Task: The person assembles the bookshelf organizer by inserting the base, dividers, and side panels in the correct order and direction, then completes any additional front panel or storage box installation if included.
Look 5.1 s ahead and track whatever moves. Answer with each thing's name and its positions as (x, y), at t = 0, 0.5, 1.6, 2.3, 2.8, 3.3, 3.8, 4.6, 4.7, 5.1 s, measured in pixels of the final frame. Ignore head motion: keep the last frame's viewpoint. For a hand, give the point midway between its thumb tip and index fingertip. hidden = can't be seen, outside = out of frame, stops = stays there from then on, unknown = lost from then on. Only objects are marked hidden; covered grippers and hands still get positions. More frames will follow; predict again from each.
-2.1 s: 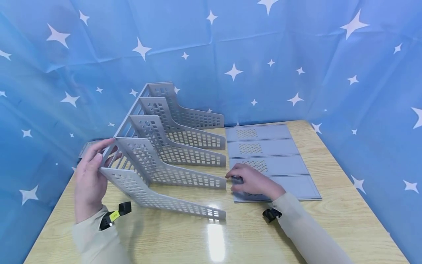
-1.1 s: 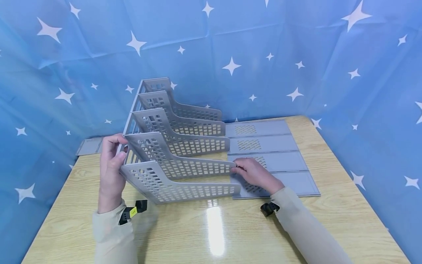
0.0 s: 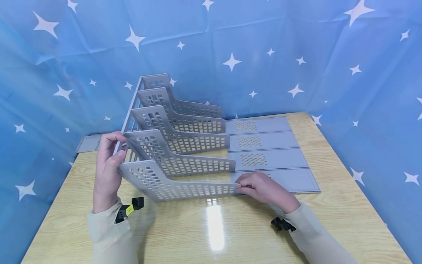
right hand: (246, 195) (248, 196) (237, 146) (240, 146) (231, 130) (232, 132) (232, 135) (230, 113) (229, 115) (231, 117)

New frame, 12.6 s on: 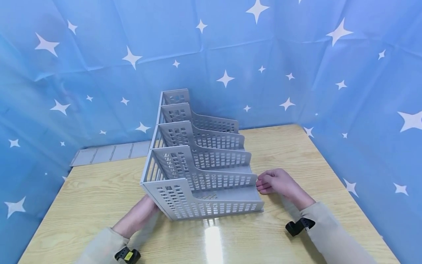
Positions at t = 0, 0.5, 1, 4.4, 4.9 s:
gray file organizer frame with perforated dividers: (191, 157) (192, 156) (191, 156) (189, 172) (189, 172)
large gray back panel: (221, 172) (221, 171) (221, 169) (218, 186) (219, 187)
right hand: (265, 180) (265, 180) (271, 205) (248, 142) (249, 142)

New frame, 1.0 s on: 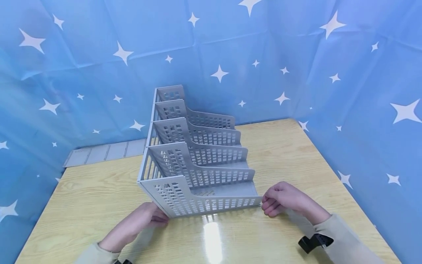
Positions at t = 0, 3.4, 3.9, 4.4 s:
gray file organizer frame with perforated dividers: (187, 154) (186, 169) stops
large gray back panel: (218, 166) (216, 183) stops
right hand: (269, 200) (244, 138) (245, 138) (249, 156)

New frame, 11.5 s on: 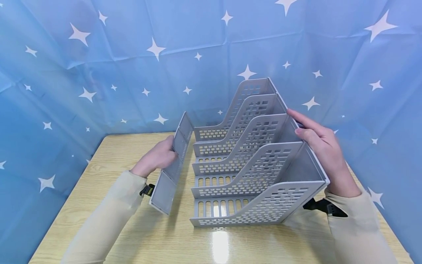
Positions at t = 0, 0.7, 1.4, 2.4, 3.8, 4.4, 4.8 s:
narrow gray front panel: (175, 158) (181, 160) (177, 158) (186, 161) (189, 164) stops
left hand: (181, 146) (187, 149) (182, 144) (192, 152) (192, 148) (193, 150) (195, 152)

